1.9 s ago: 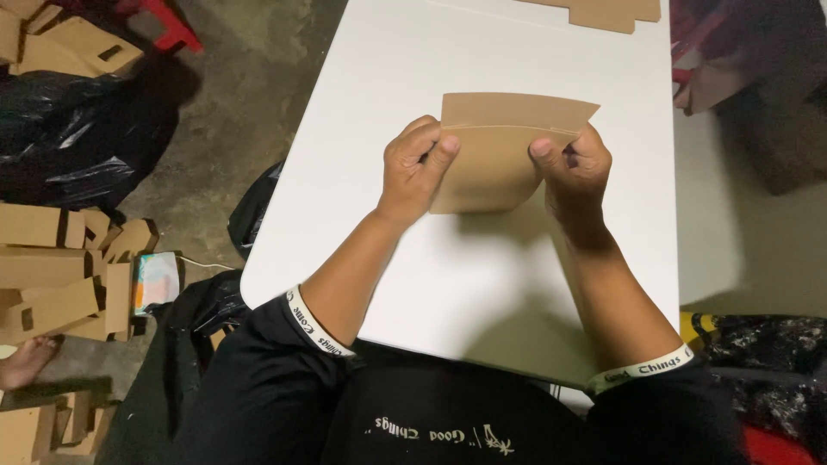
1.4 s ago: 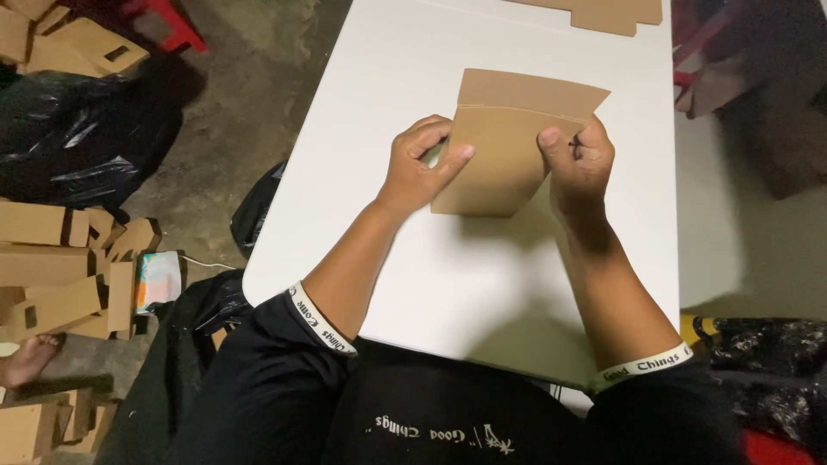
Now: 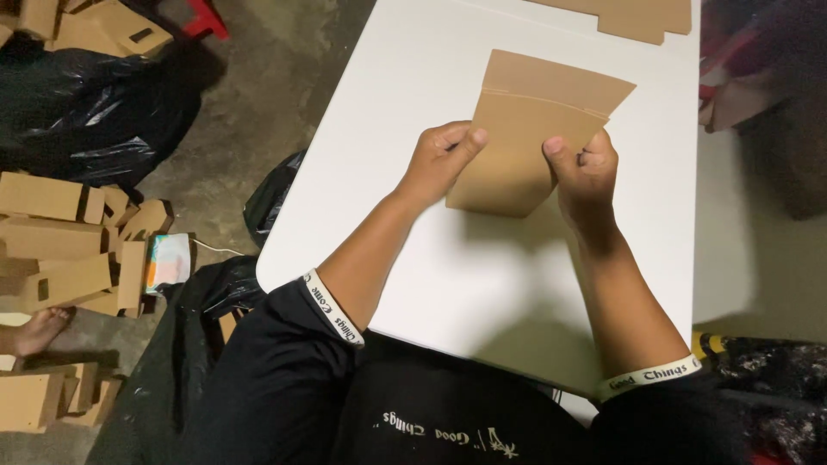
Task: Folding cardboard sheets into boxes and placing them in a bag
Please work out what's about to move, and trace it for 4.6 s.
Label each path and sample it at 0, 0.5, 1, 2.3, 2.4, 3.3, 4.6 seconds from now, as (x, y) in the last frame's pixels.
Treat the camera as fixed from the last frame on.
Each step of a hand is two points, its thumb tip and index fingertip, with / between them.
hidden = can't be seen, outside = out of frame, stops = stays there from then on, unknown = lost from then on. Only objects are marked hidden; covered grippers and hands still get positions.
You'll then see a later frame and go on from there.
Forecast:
brown folded cardboard box: (529, 137) (526, 131) (522, 108) (514, 174) (521, 166) (504, 103) (470, 89)
left hand: (483, 136)/(490, 141) (487, 135)/(489, 129) (491, 139)/(486, 122) (479, 142)/(488, 135) (451, 128)/(470, 133) (432, 97)/(443, 111) (482, 137)/(475, 116)
right hand: (552, 127)/(565, 132) (544, 128)/(558, 128) (533, 136)/(533, 127) (601, 140)/(567, 136) (603, 145)/(567, 143) (640, 136)/(572, 125) (516, 158)/(538, 134)

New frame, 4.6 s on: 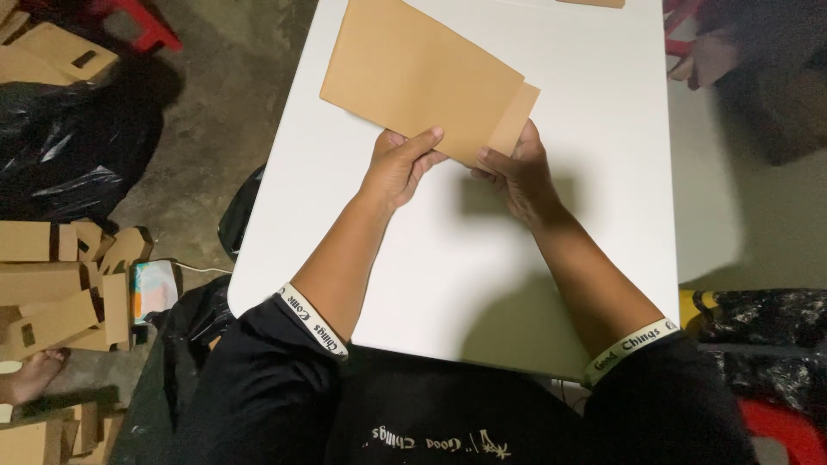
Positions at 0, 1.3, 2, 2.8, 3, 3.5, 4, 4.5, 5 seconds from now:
brown folded cardboard box: (424, 80) (418, 85) (449, 95) (469, 90) (471, 91) (484, 99) (483, 109) (490, 117) (465, 105)
left hand: (442, 130)/(434, 107) (446, 133)/(434, 109) (457, 151)/(448, 117) (424, 118)/(429, 113) (438, 124)/(434, 115) (443, 134)/(437, 125) (443, 137)/(442, 130) (462, 154)/(468, 147) (444, 139)/(449, 129)
right hand: (480, 148)/(501, 118) (501, 134)/(507, 133) (507, 147)/(497, 151) (506, 142)/(502, 134) (506, 134)/(512, 117) (507, 118)/(499, 130) (517, 131)/(516, 144) (523, 124)/(518, 140) (502, 141)/(497, 138)

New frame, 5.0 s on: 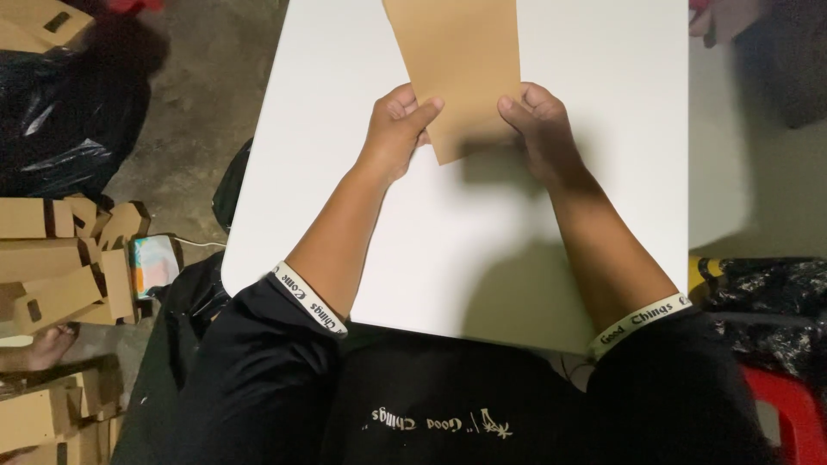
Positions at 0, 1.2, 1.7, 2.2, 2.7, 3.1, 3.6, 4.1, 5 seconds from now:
brown folded cardboard box: (463, 62) (466, 74) (463, 68) (469, 64) (481, 63) (446, 56) (475, 60) (428, 50) (440, 53)
left hand: (440, 101)/(445, 90) (467, 113)/(467, 107) (467, 112)/(465, 109) (468, 113)/(464, 113) (449, 106)/(452, 118) (424, 90)/(433, 86) (445, 103)/(455, 104) (416, 86)/(423, 75) (432, 95)/(431, 64)
right hand: (504, 102)/(498, 98) (482, 97)/(483, 98) (487, 94)/(481, 100) (490, 94)/(493, 109) (505, 80)/(497, 93) (519, 86)/(498, 100) (503, 100)/(491, 88) (504, 103)/(515, 63) (472, 127)/(449, 126)

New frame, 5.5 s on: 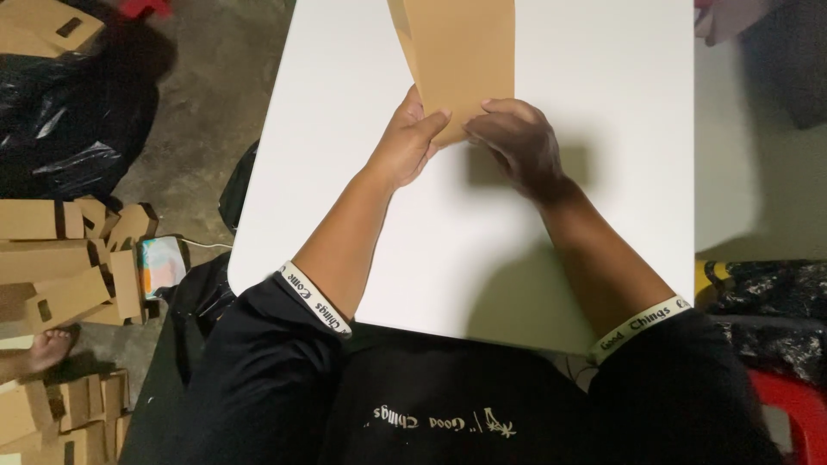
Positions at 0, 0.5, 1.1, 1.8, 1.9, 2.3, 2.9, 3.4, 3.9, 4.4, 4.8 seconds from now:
brown folded cardboard box: (461, 57) (450, 59) (470, 52) (479, 52) (478, 54) (479, 53) (475, 58) (480, 49) (480, 46) stops
left hand: (448, 111)/(451, 78) (442, 104)/(441, 73) (436, 100)/(423, 59) (439, 108)/(414, 53) (438, 108)/(418, 59) (439, 105)/(432, 75) (435, 101)/(427, 76) (449, 119)/(434, 65) (446, 121)/(434, 73) (445, 116)/(432, 79) (441, 104)/(432, 86)
right hand: (479, 128)/(473, 132) (497, 120)/(494, 96) (508, 109)/(510, 102) (514, 101)/(505, 86) (513, 101)/(509, 71) (512, 98)/(517, 89) (497, 114)/(503, 95) (504, 113)/(505, 65) (504, 116)/(502, 75) (501, 112)/(512, 95) (504, 108)/(512, 102)

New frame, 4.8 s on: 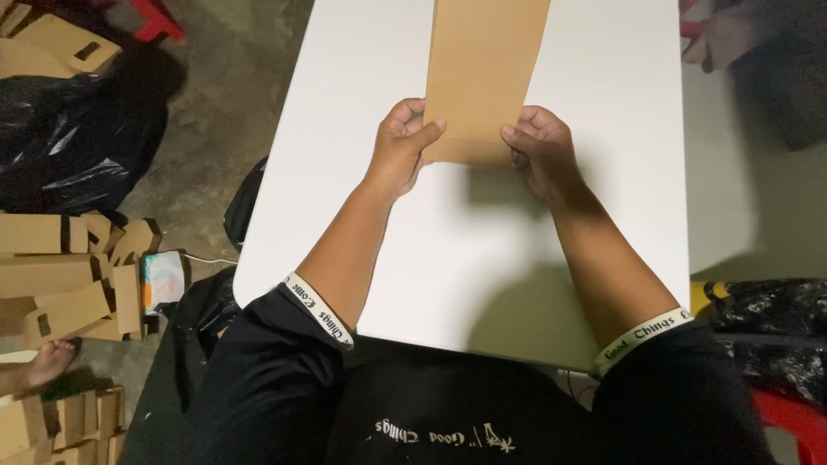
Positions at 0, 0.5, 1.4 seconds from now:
left hand: (442, 123)/(434, 106) (445, 131)/(434, 123) (442, 137)/(433, 107)
right hand: (502, 127)/(510, 121) (504, 129)/(512, 131) (505, 132)/(522, 103)

